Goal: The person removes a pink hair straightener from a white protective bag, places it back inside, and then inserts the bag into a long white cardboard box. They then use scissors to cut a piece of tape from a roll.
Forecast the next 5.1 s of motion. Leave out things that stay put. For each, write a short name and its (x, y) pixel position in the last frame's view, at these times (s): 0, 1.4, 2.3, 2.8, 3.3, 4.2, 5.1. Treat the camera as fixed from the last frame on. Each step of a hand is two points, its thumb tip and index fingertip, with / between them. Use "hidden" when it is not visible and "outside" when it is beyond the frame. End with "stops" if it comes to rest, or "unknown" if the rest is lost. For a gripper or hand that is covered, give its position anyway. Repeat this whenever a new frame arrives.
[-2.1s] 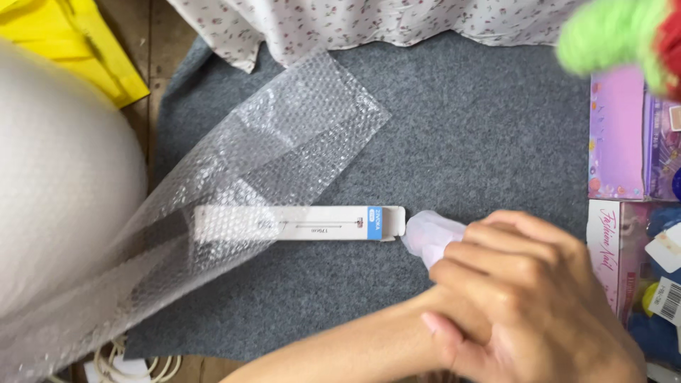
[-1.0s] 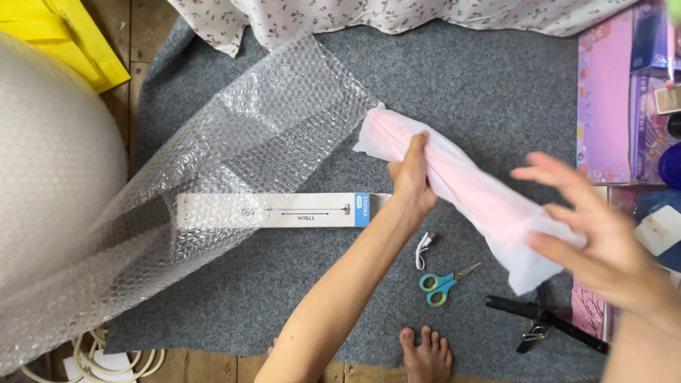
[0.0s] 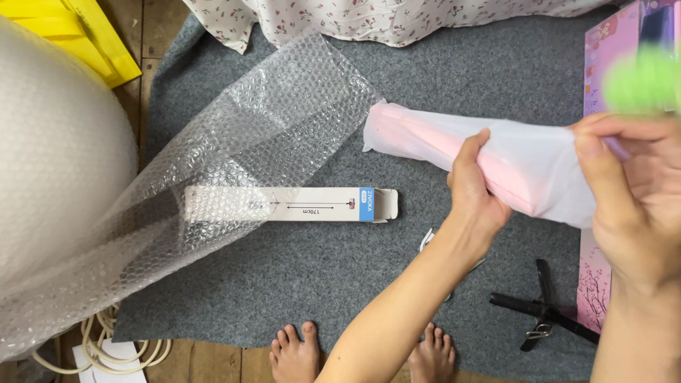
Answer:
pink device in white translucent bag: (484, 162) (461, 183) (481, 207) (479, 211) (469, 215) (450, 198) (441, 176)
long white cardboard box: (287, 204) (287, 204) (286, 201) (289, 203) (291, 188) (284, 184) (328, 179)
left hand: (483, 131)/(499, 130) (428, 131)/(413, 125) (386, 233)/(382, 175) (384, 232)/(384, 179) (388, 233)/(393, 182) (359, 220)/(365, 168) (410, 205)/(401, 160)
right hand: (586, 152)/(583, 138) (444, 208)/(465, 140) (455, 229)/(438, 189) (449, 230)/(432, 190) (410, 230)/(403, 191) (442, 222)/(457, 175) (454, 181)/(469, 167)

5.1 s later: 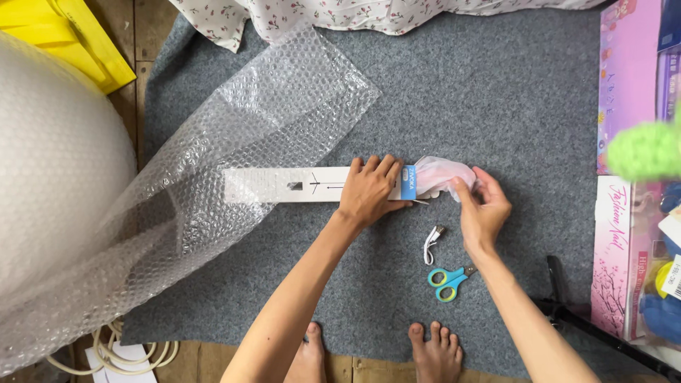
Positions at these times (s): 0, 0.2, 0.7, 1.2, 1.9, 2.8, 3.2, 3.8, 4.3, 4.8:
pink device in white translucent bag: (441, 176) (429, 182) (418, 183) hidden hidden hidden hidden hidden hidden hidden
small coiled white cable: (432, 245) (432, 245) (432, 245) (430, 251) (460, 189) (462, 191) (443, 202) (453, 187) (443, 190) (444, 187)
left hand: (409, 207)/(398, 161) (408, 206)/(401, 163) (413, 209)/(410, 162) (413, 197)/(413, 183) (429, 179)/(428, 177) (419, 182)/(431, 173) (423, 178)/(425, 178) (415, 182)/(425, 179) (421, 171)/(429, 176) (425, 174)/(432, 177)
right hand: (454, 181)/(469, 166) (435, 187)/(443, 170) (419, 198)/(422, 178) (422, 268)/(427, 239) (450, 193)/(455, 184) (452, 194)/(460, 176) (421, 213)/(433, 191) (457, 177)/(446, 161) (427, 188)/(426, 182) (426, 182)/(427, 178)

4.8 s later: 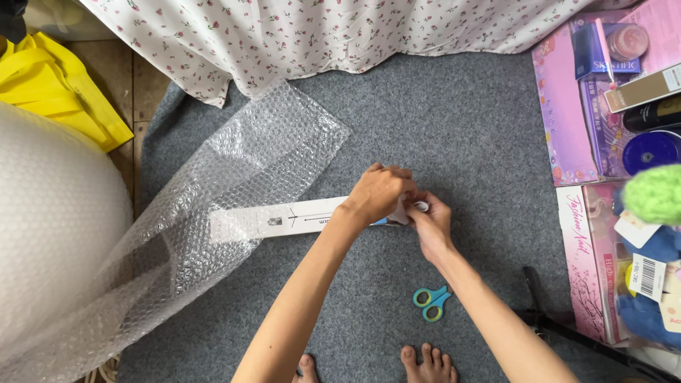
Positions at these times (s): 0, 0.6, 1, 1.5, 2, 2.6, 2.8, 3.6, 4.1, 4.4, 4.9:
small coiled white cable: (420, 206) (420, 216) (415, 219) (416, 215) (414, 210) (412, 194) (410, 195) (400, 189) hidden hidden hidden
left hand: (399, 196)/(406, 197) (394, 218)/(413, 197) (380, 219)/(391, 202) (381, 213)/(399, 206) (380, 195)/(389, 185) (398, 184)/(384, 180) (393, 182)/(387, 180) stops
right hand: (403, 203)/(404, 200) (401, 211)/(405, 206) (398, 216)/(403, 205) (401, 214)/(404, 200) (399, 203)/(410, 189) (398, 194)/(399, 191) (398, 194)/(396, 194) (392, 206)/(389, 197) (394, 200)/(386, 197) (400, 191)/(388, 192) (397, 196)/(392, 191)

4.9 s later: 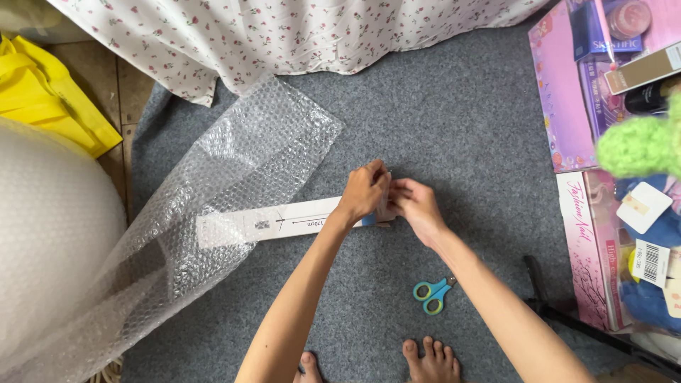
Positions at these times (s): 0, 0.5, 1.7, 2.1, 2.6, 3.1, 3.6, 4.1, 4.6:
long white cardboard box: (292, 219) (288, 220) (290, 223) (292, 225) (292, 225) (284, 225) (274, 225) stops
left hand: (387, 175)/(384, 178) (389, 181)/(385, 181) (381, 217)/(388, 190) (383, 216)/(381, 189) (383, 231)/(376, 214) (380, 227)/(385, 201) (357, 237)/(347, 199) (359, 236)/(349, 203) (358, 232)/(357, 191)
right hand: (392, 192)/(387, 187) (377, 197)/(375, 194) (384, 217)/(377, 218) (389, 211)/(399, 201) (383, 222)/(396, 204) (385, 220)/(380, 210) (364, 216)/(365, 210) (363, 226)/(362, 212) (352, 229)/(357, 212)

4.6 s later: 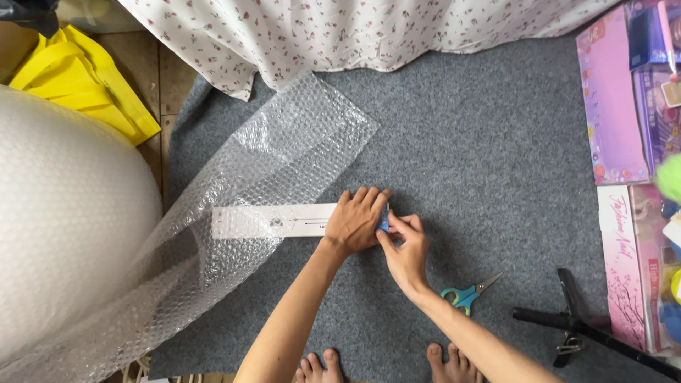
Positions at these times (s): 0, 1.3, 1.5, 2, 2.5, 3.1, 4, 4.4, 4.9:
long white cardboard box: (301, 220) (298, 224) (297, 227) (323, 231) (414, 249) (411, 240) (404, 268) stops
beige tape roll with red-printed core: hidden (406, 139) (397, 139) (399, 140) (408, 119) (406, 121) (406, 121) (450, 112) (449, 102)
yellowish clear tape roll: hidden hidden hidden hidden hidden hidden (378, 197) (380, 199) (400, 189)
left hand: (385, 235)/(387, 193) (393, 235)/(380, 212) (393, 235)/(381, 212) (422, 240)/(418, 211) (500, 251)/(504, 240) (508, 254)/(507, 229) (461, 291)/(479, 265) (451, 269)/(459, 230) (399, 216)/(391, 197)
right hand: (380, 231)/(385, 214) (390, 164)/(387, 157) (380, 164)/(378, 152) (384, 167)/(383, 150) (394, 146)/(396, 142) (466, 166)/(472, 154) (378, 210)/(378, 196) (447, 142)/(442, 136) (436, 155)/(440, 109)

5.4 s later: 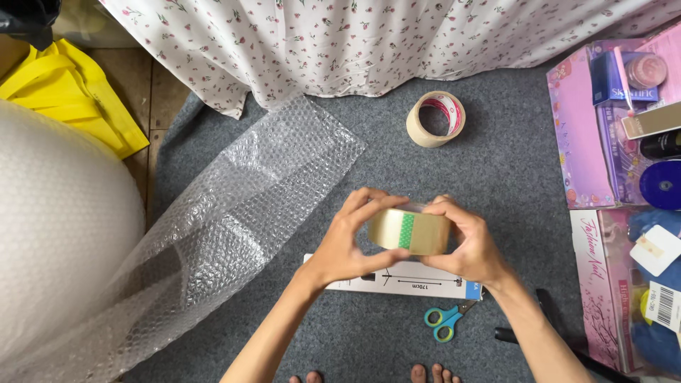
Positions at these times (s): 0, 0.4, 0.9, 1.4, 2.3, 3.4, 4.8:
yellowish clear tape roll: (410, 230) (429, 216) (428, 212) (420, 256) (421, 282) (419, 277) (427, 284)
left hand: (397, 253)/(400, 206) (418, 245)/(392, 198) (435, 278)/(437, 244) (423, 296)/(411, 243) (421, 316)/(417, 263) (413, 315)/(411, 265) (402, 301)/(417, 271)
right hand: (420, 259)/(424, 222) (424, 244)/(441, 211) (425, 242)/(446, 213) (441, 290)/(435, 254) (425, 271)/(424, 282) (443, 285)/(444, 272) (481, 279)/(459, 280)

